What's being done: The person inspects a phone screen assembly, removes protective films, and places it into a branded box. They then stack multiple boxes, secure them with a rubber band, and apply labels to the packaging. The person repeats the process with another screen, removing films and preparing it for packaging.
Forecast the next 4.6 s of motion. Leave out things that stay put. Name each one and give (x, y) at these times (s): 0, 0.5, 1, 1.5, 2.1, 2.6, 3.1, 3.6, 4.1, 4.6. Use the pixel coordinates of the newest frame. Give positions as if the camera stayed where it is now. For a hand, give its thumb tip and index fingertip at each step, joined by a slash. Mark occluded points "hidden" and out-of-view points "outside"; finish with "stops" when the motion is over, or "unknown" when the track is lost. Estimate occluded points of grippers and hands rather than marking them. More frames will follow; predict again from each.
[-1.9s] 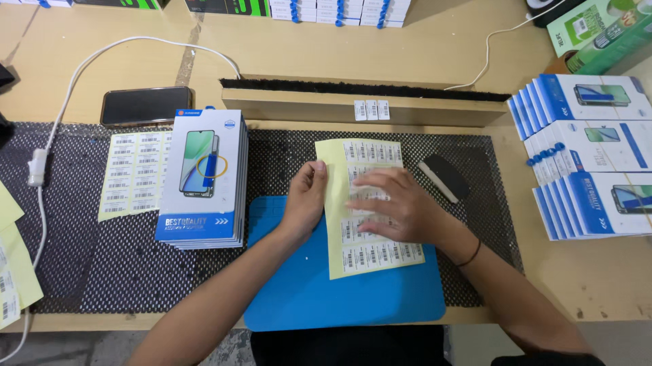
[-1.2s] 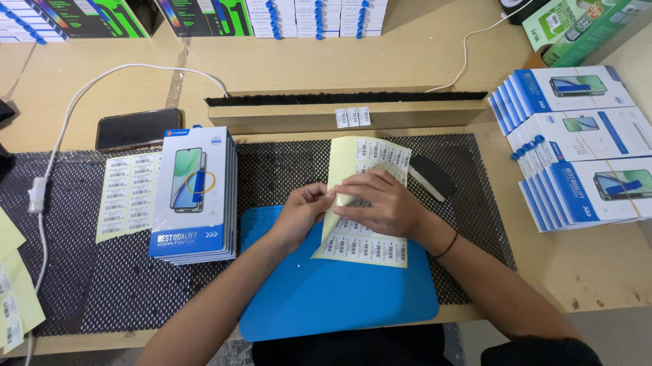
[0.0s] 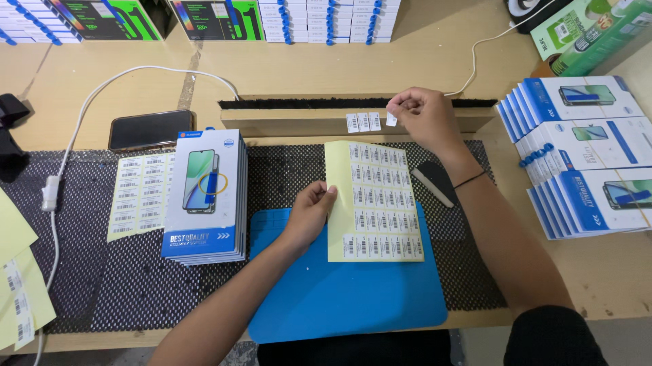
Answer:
yellow barcode label sheet: (373, 202) (374, 201) (375, 202) (371, 199) (379, 199) (378, 200) (378, 200) (381, 201) (379, 202) (380, 234)
small white barcode sticker: hidden hidden hidden hidden hidden (397, 147) (409, 122) (398, 121) stops
left hand: (338, 193)/(345, 201) (339, 193)/(346, 201) (341, 193)/(348, 202) (338, 188)/(346, 194) (347, 198)/(352, 202) (346, 195)/(350, 198) (347, 197)/(351, 200) (349, 199)/(354, 203) (346, 202)/(355, 194) (344, 204)/(352, 183)
right hand: (393, 116)/(393, 108) (394, 119)/(397, 109) (389, 120)/(409, 110) (357, 233)/(349, 221) (357, 236)/(356, 236) (404, 154)/(403, 148) (416, 120)/(409, 116) (399, 116)/(407, 106) (421, 136)/(429, 128) (415, 180)/(407, 173)

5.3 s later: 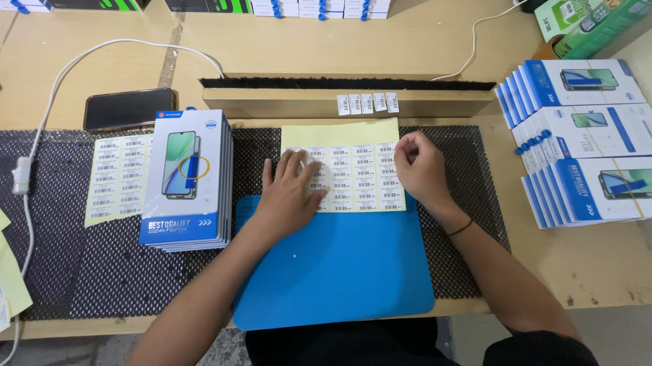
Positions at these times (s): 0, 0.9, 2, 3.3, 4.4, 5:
blue and white screen box: (183, 176) (181, 179) (325, 236) (321, 245) stops
yellow rubber band: (194, 167) hidden (335, 234) hidden hidden hidden
black Sunshine foam insert: hidden hidden hidden (322, 244) (320, 245) (402, 208)
left hand: (324, 197)/(319, 172) (270, 174)/(219, 139) (340, 238)/(310, 220) (323, 318)/(301, 292) (326, 314)/(304, 303) (305, 266)/(287, 228)
right hand: (400, 154)/(400, 153) (364, 193)/(368, 187) (354, 225)/(355, 215) (314, 65)/(321, 50) (315, 228)/(316, 199) (360, 191)/(355, 174)

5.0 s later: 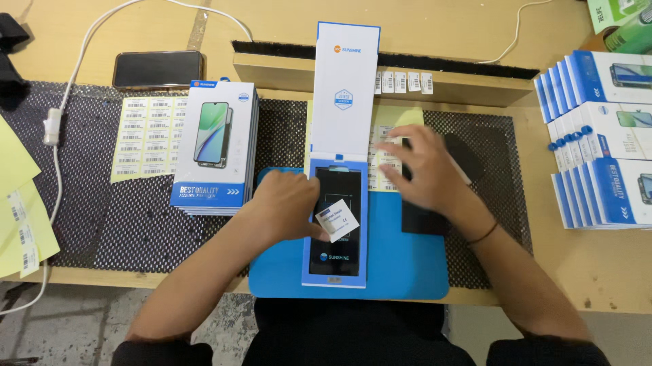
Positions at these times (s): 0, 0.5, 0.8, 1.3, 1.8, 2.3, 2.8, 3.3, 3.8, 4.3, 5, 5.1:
black phone screen assembly: (336, 223) (339, 227) (343, 226) (428, 138) (395, 140) (351, 106) (358, 118) (368, 129) (365, 135) (364, 134) (356, 124) (357, 124)
clear printed protective film: (336, 223) (339, 227) (343, 226) (428, 138) (395, 140) (418, 180) (418, 199) (410, 206) (408, 204) (407, 205) (404, 192) (404, 191)
left hand: (320, 241)/(305, 203) (303, 282)/(309, 214) (314, 277)/(298, 210) (378, 207)/(358, 151) (393, 207)/(386, 178) (358, 191)/(334, 144) (362, 206)/(338, 156) (362, 213)/(345, 173) (362, 217)/(346, 179) (363, 214)/(347, 175) (367, 202)/(343, 157) (368, 201)/(344, 155)
right hand: (383, 172)/(380, 154) (343, 195)/(345, 180) (366, 184)/(360, 162) (494, 110)/(489, 104) (397, 163)/(404, 164) (474, 180)/(484, 178) (475, 177)/(469, 178) (462, 184)/(454, 185) (454, 186)/(449, 187) stops

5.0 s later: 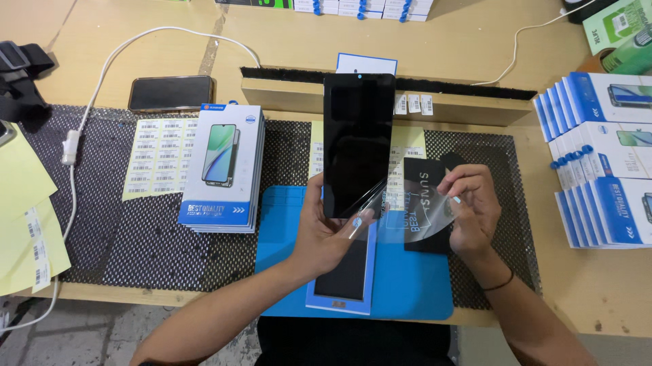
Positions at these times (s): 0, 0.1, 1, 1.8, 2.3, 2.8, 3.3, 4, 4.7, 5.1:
black phone screen assembly: (358, 146) (359, 146) (358, 148) (345, 128) (395, 154) (402, 209) (399, 213) (402, 235) (402, 237) (393, 242)
clear printed protective film: (405, 211) (406, 211) (405, 223) (314, 243) (400, 162) (402, 209) (401, 213) (410, 196) (409, 207) (407, 213)
left hand: (368, 222)/(344, 178) (369, 222)/(345, 177) (364, 229)/(346, 188) (354, 205)/(337, 166) (355, 204)/(359, 172) (348, 196)/(359, 215) (350, 197)/(359, 213) (360, 206)/(351, 227) (356, 205)/(361, 227) (349, 196)/(350, 218)
right hand: (455, 204)/(451, 204) (456, 204)/(451, 204) (452, 209)/(448, 209) (301, 335)/(282, 313) (443, 158)/(453, 164) (478, 200)/(468, 191) (467, 217)/(461, 211) (477, 182)/(470, 196) (484, 196)/(473, 207) (478, 203)/(467, 215)

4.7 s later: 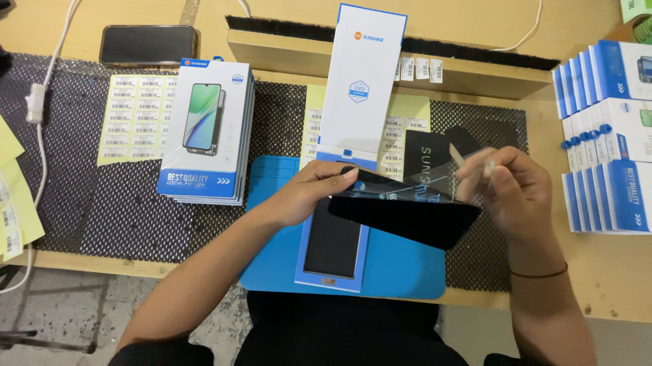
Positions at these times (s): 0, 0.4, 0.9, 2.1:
black phone screen assembly: (403, 216) (393, 220) (392, 201) (398, 134)
clear printed protective film: (413, 183) (410, 189) (403, 181) (426, 172)
left hand: (355, 178)/(359, 202) (348, 169)/(348, 193) (341, 164)/(354, 184) (357, 186)/(364, 146)
right hand: (498, 174)/(484, 186) (490, 182)/(476, 194) (484, 181)/(474, 194) (489, 181)/(496, 179)

